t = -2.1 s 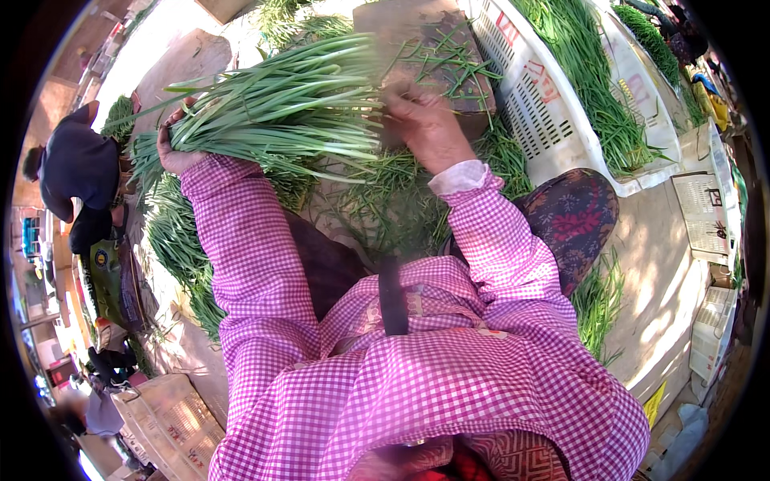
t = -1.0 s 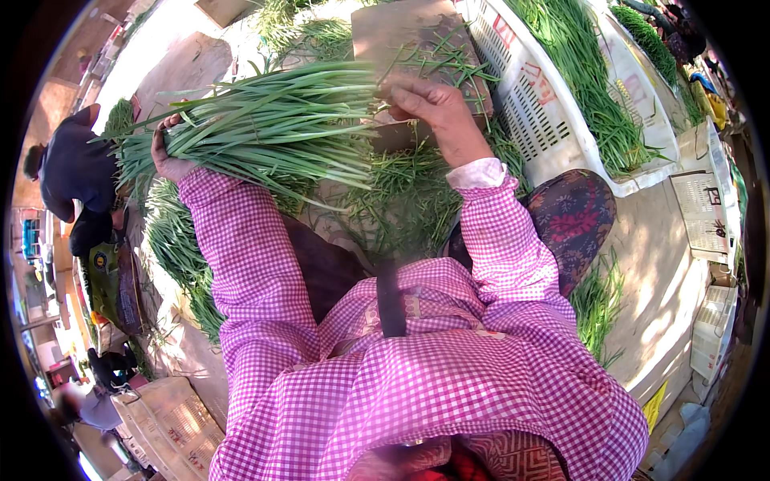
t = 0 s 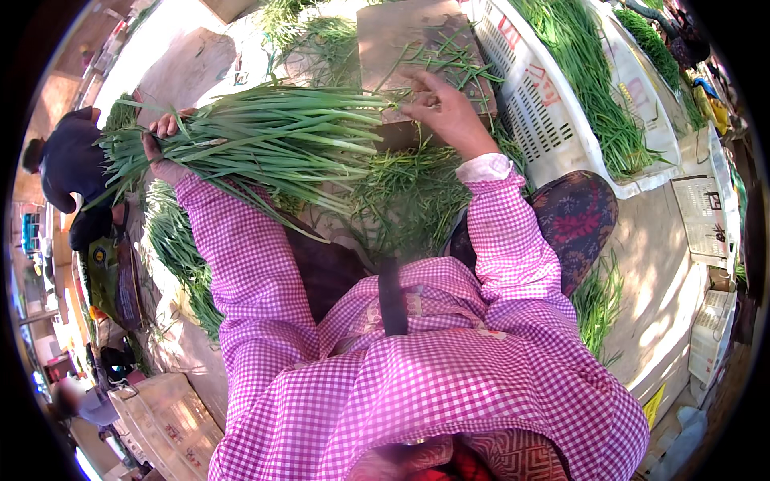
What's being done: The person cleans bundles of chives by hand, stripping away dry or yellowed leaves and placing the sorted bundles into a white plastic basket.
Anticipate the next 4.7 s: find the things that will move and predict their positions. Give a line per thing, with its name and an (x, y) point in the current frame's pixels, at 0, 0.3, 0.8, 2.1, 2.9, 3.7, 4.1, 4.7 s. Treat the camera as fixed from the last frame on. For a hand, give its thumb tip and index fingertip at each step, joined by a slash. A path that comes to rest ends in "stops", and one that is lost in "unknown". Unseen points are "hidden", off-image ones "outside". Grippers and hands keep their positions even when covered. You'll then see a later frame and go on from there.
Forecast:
bundle of green chives: (243, 138) (242, 142) (241, 162) (246, 177) (244, 176) (249, 188) (246, 191) (235, 196)
left hand: (147, 136)/(151, 133) (138, 146)/(145, 139) (137, 163)/(143, 151) (149, 173)/(156, 148) (147, 168)/(154, 151) (132, 192)/(134, 163) (126, 193)/(132, 164) (128, 210)/(124, 181)
right hand: (406, 102)/(406, 84) (450, 83)/(437, 75) (396, 103)/(402, 103) (409, 101)/(404, 107) (340, 150)/(334, 150) (389, 132)/(392, 110) (390, 121)/(384, 125) (358, 173)/(348, 164)

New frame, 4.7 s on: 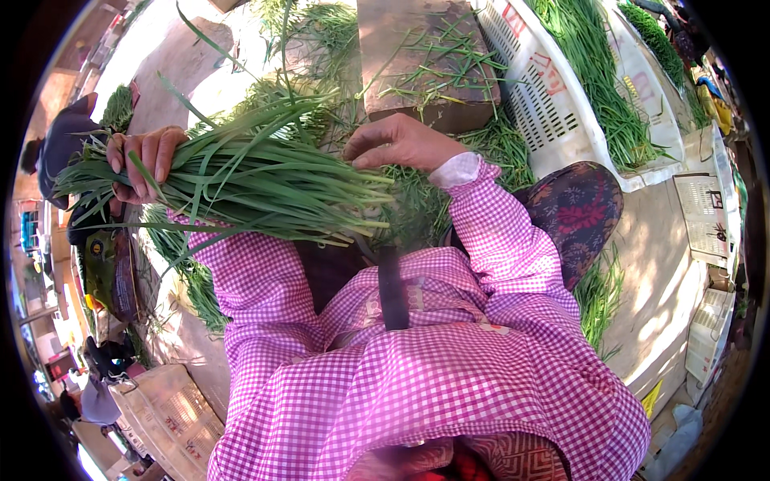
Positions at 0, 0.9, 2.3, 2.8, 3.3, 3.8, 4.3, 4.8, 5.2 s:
bundle of green chives: (231, 183) (257, 140) (472, 96) (500, 95) (501, 90) (505, 93) (498, 93) (482, 89) (454, 75)
left hand: (121, 200)/(117, 171) (146, 130)/(152, 126) (302, 39)/outside (355, 128)/(353, 114) (373, 124)/(374, 115) (347, 98)/(361, 95) (421, 144)/(402, 110) (427, 168)/(431, 121) (456, 183)/(418, 125)
right hand: (359, 159)/(348, 149) (424, 77)/(419, 75) (496, 65)/(483, 47) (555, 72)/(532, 47) (559, 71)/(535, 52) (559, 70)/(534, 48) (531, 70)/(509, 35) (498, 58)/(484, 46) (466, 59)/(474, 47)

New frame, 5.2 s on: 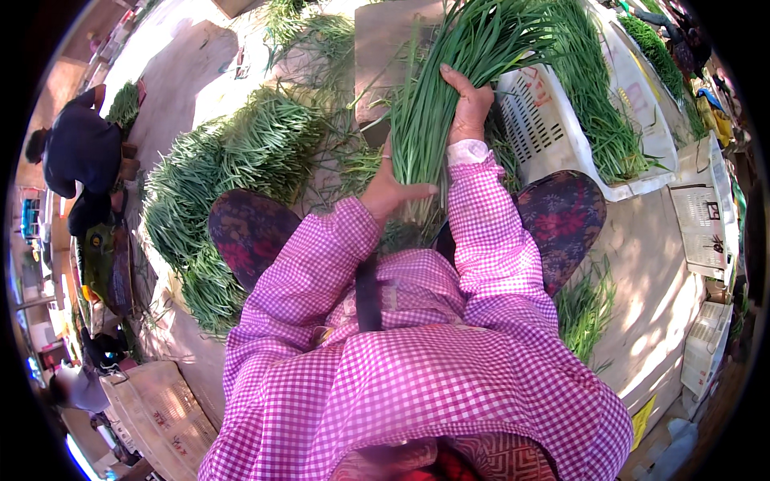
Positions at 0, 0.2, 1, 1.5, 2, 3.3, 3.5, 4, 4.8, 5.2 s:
bundle of green chives: (436, 87) (419, 75) (402, 90) (397, 97) (388, 98) (393, 97) (393, 98) (392, 99) (393, 94) (391, 92)
left hand: (434, 192)/(402, 135) (413, 167)/(414, 154) (405, 154)/(420, 159) (405, 162)/(412, 166) (400, 156)/(410, 160) (386, 154)/(404, 159) (385, 155)/(403, 162) (395, 156)/(405, 158) (400, 146)/(411, 148) (401, 144)/(409, 146)
right hand: (447, 70)/(456, 59) (430, 63)/(431, 58) (426, 104)/(435, 96) (445, 93)/(450, 85) (419, 109)/(412, 106) (434, 110)/(431, 117) (442, 105)/(440, 110) (494, 86)/(501, 88) (414, 123)/(422, 131) (410, 132)/(417, 137)

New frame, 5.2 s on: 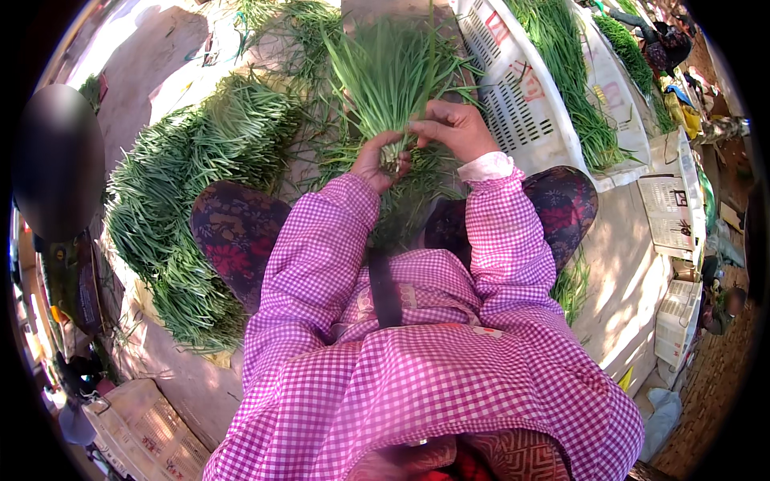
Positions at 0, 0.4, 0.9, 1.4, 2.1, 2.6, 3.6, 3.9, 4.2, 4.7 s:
bundle of green chives: (387, 79) (388, 82) (395, 83) (402, 78) (417, 85) (419, 85) (418, 76) (412, 81) (402, 78) (381, 69)
left hand: (396, 133)/(402, 135) (400, 134)/(400, 137) (407, 140)/(408, 142) (406, 141)/(390, 128) (374, 116)/(353, 111) (372, 95)/(371, 101) (386, 127)/(380, 123) (406, 134)/(390, 121) (411, 142)/(391, 118) (397, 137)/(391, 123)
right hand: (419, 121)/(424, 127) (454, 114)/(467, 109) (439, 102)/(443, 109) (399, 135)/(418, 119) (404, 129)/(403, 129) (401, 130)/(405, 131) (411, 112)/(408, 113) (406, 114)/(402, 113) (405, 109)/(394, 115) (387, 119)/(387, 121)

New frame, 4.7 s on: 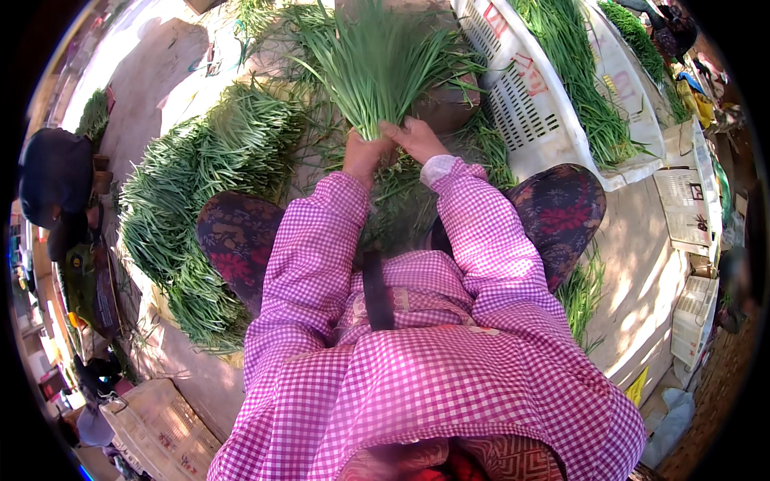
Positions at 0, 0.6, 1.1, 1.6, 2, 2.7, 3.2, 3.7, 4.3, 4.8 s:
left hand: (396, 140)/(390, 126) (399, 142)/(395, 133) (405, 148)/(396, 131) (406, 151)/(396, 130) (397, 140)/(392, 123) (385, 124)/(392, 124) (378, 120)/(392, 123) (387, 128)/(393, 125) (396, 138)/(393, 125) (390, 136)/(392, 133)
right hand: (385, 123)/(387, 124) (402, 121)/(411, 127) (392, 136)/(392, 121) (395, 134)/(397, 123) (395, 136)/(396, 130) (394, 142)/(396, 141) (432, 113)/(432, 99) (397, 125)/(396, 116) (394, 126)/(398, 121) (442, 94)/(435, 91)

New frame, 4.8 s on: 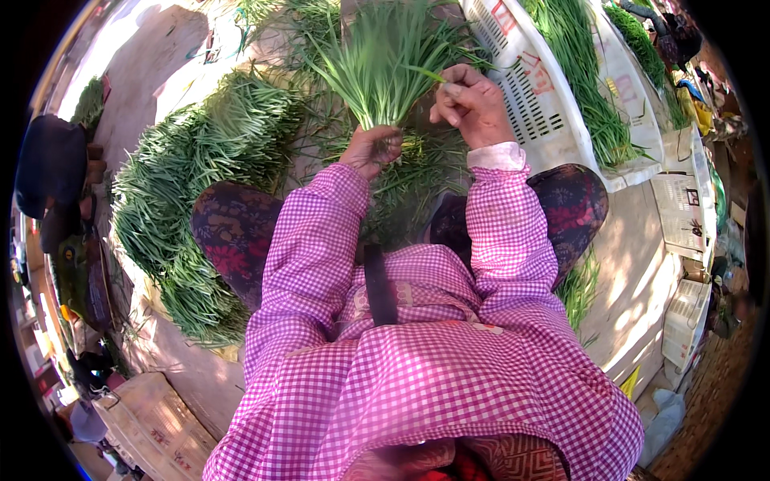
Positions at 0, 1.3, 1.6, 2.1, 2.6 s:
bundle of green chives: (379, 67) (333, 54) (324, 53) (340, 56) (334, 58)
left hand: (393, 128)/(394, 125) (354, 131)/(336, 112) (350, 129)/(328, 108) (368, 133)/(343, 109) (360, 137)/(334, 108)
right hand: (452, 87)/(444, 83) (497, 65)/(478, 67) (427, 87)/(430, 82) (397, 92)/(399, 92) (378, 108)/(381, 94)

